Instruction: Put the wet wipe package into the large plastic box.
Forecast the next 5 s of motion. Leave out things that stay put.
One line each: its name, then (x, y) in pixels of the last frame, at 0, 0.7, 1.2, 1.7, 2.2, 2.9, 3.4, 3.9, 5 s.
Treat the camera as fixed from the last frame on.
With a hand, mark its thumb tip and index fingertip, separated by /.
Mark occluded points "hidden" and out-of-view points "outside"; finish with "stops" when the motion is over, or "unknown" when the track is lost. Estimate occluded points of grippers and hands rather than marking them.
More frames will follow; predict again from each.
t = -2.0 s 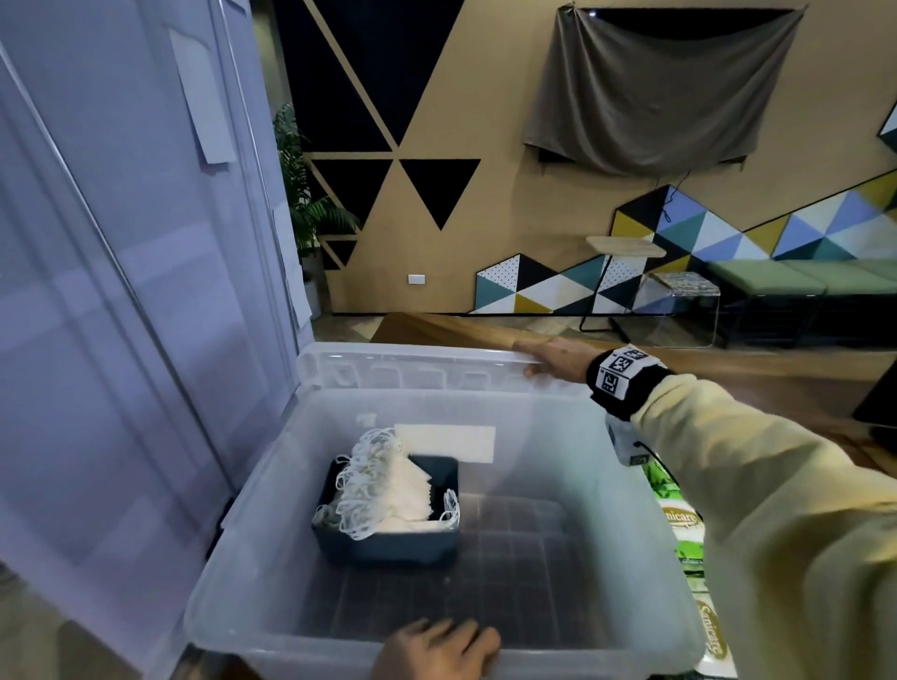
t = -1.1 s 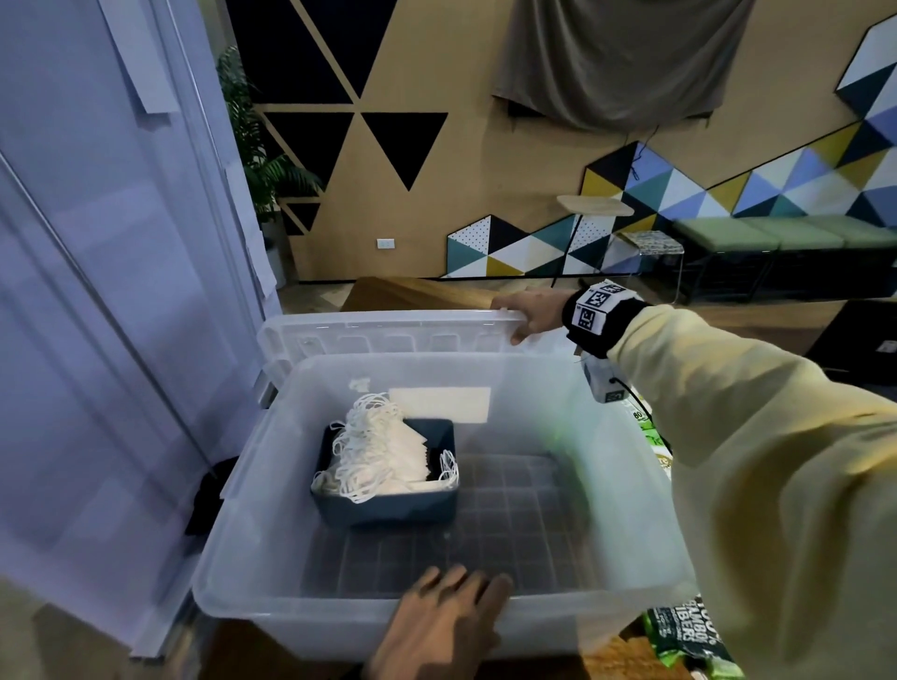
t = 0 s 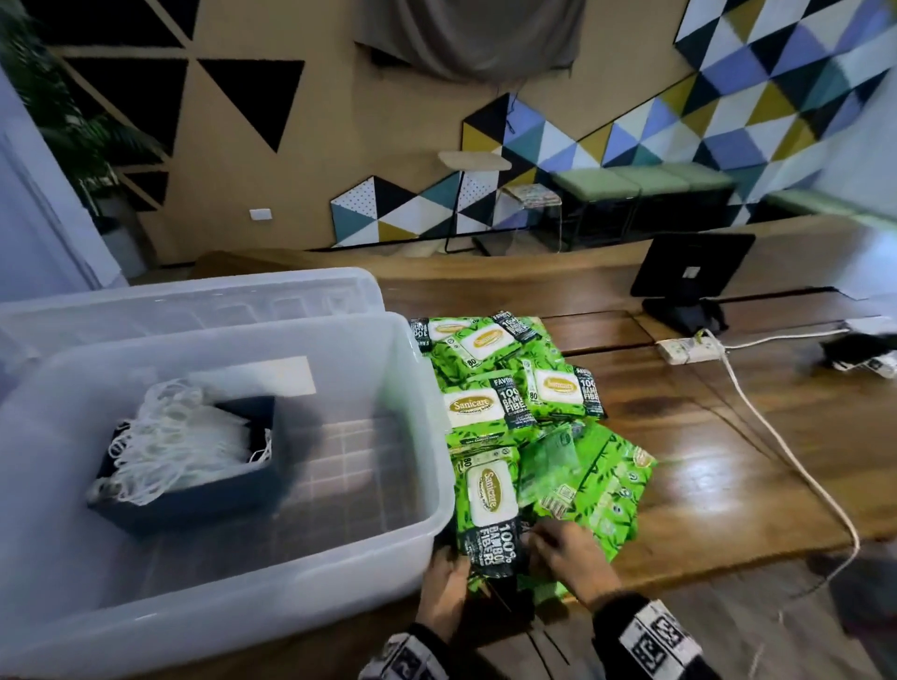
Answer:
green wet wipe pack: (488, 508) (491, 504) (536, 573) (599, 429) (338, 351) (345, 406) (341, 363) (343, 416) (337, 392)
green wet wipe pack: (600, 484) (600, 484) (600, 484) (600, 484) (595, 475) (579, 488) (550, 388) (369, 280) (340, 435)
left hand: (464, 561)/(463, 566) (509, 585)/(515, 543) (564, 503)/(568, 430) (579, 446)/(584, 364) (361, 366)/(325, 309) (356, 418)/(325, 370) (351, 380)/(316, 336) (360, 437)/(352, 384) (326, 433)/(328, 393)
right hand: (508, 538)/(529, 548) (490, 531)/(497, 559) (524, 554)/(553, 538) (652, 414)/(626, 387) (614, 601)/(550, 516) (610, 544)/(579, 490) (588, 434)/(603, 368) (385, 293)/(388, 224) (387, 321)/(376, 332)

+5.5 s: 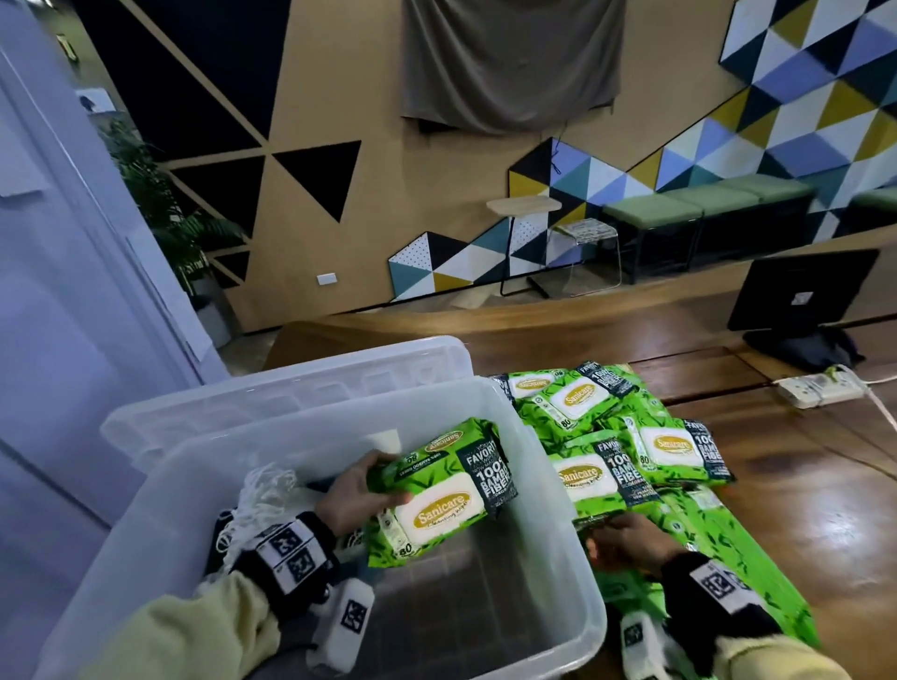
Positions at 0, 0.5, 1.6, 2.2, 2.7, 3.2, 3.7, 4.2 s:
green wet wipe pack: (442, 494) (448, 529) (478, 540) stops
green wet wipe pack: (596, 477) (596, 475) (618, 373) (450, 425) (435, 555) (451, 593) (452, 598) (447, 600)
green wet wipe pack: (736, 554) (736, 554) (736, 554) (736, 554) (736, 554) (720, 551) (708, 544) (729, 530)
left hand: (420, 504)/(402, 467) (433, 597)/(421, 491) (450, 371)/(460, 366) (455, 432)/(452, 391) (445, 566)/(421, 502) (468, 617)/(445, 542) (476, 617)/(467, 499) (487, 538)/(458, 436)
right hand: (589, 540)/(592, 551) (580, 498)/(582, 520) (623, 393)/(637, 356) (504, 445)/(502, 426) (633, 634)/(656, 604) (684, 602)/(727, 564) (677, 572)/(727, 528) (773, 530)/(737, 533)

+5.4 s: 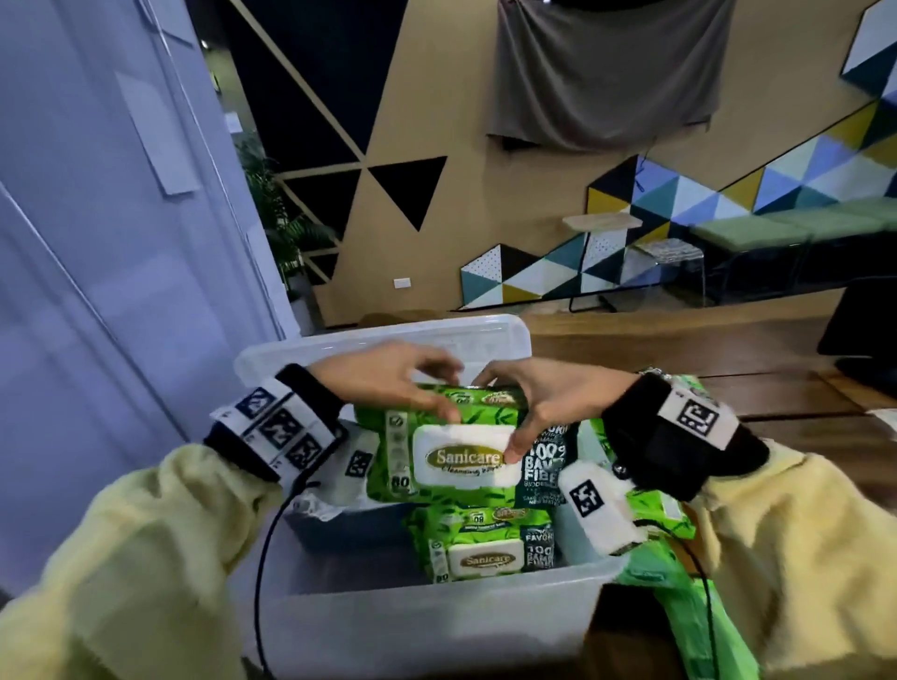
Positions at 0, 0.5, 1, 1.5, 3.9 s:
green wet wipe pack: (469, 449) (485, 501) (511, 553) (516, 551) hidden
green wet wipe pack: (733, 457) (733, 457) (733, 457) (746, 455) (475, 546)
left hand: (470, 429)/(469, 379) (474, 511)/(471, 471) (509, 578)/(513, 509) (500, 582)/(505, 519) (462, 524)/(500, 524)
right hand: (503, 460)/(476, 393) (647, 407)/(640, 399) (710, 487)/(700, 489) (721, 448)/(699, 476) (500, 565)/(470, 505)

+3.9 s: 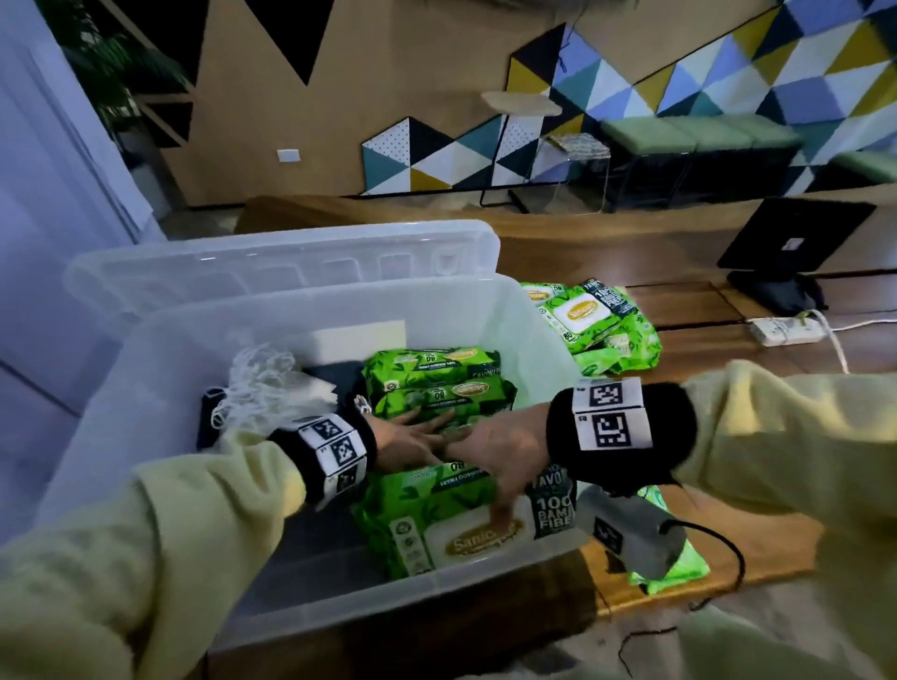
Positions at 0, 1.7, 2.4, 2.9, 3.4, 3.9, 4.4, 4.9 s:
green wet wipe pack: (582, 313) (565, 323) (588, 303) (615, 221) (574, 232) (502, 233) (373, 388) (261, 521)
green wet wipe pack: (634, 336) (634, 336) (634, 336) (634, 336) (626, 315) (628, 304) hidden hidden
right hand: (484, 520)/(437, 451) (596, 302)/(616, 319) (572, 299)/(582, 321) (603, 226)/(588, 246) (582, 331)/(631, 314) (626, 294)/(641, 295) unknown

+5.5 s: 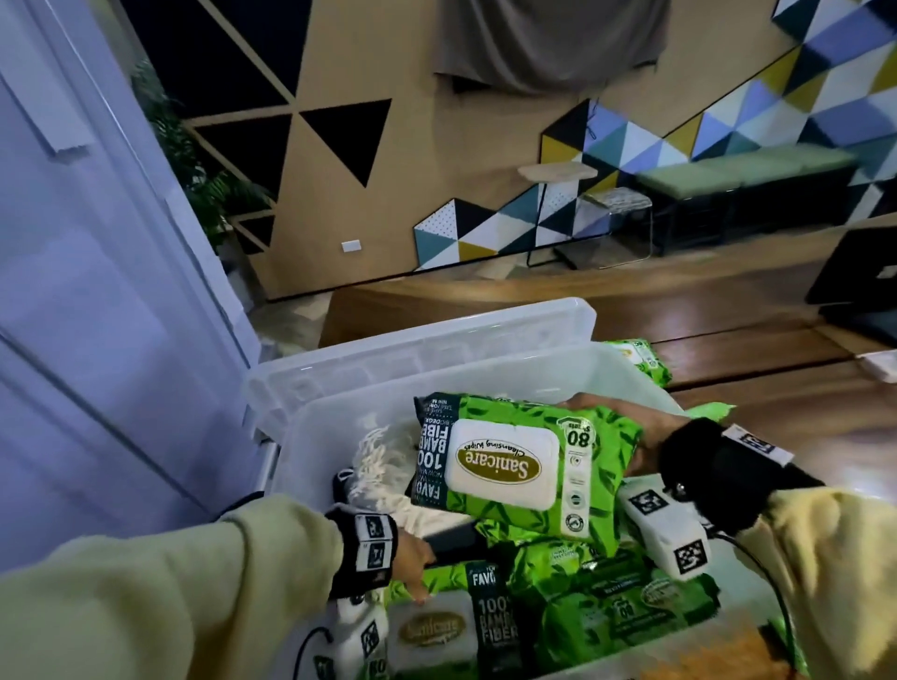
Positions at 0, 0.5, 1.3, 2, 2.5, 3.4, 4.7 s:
green wet wipe pack: (519, 467) (482, 483) (456, 575) (517, 554) hidden hidden (578, 567)
green wet wipe pack: (638, 359) (638, 359) (638, 359) (638, 359) (604, 366) (707, 239) (480, 305)
green wet wipe pack: (651, 391) (651, 391) (651, 391) (651, 391) (651, 391) (651, 391) (697, 335)
left hand: (436, 589)/(445, 548) (439, 538)/(477, 348) (433, 626)/(443, 503) (527, 536)/(499, 469) (684, 297)/(658, 283) (728, 246)/(662, 204) (495, 303)/(464, 280)
right hand: (544, 410)/(540, 436) (534, 424)/(499, 417) (704, 361)/(689, 368) (646, 367)/(652, 374) (632, 358)/(648, 374) (737, 217)/(765, 202) (697, 363)/(675, 291)

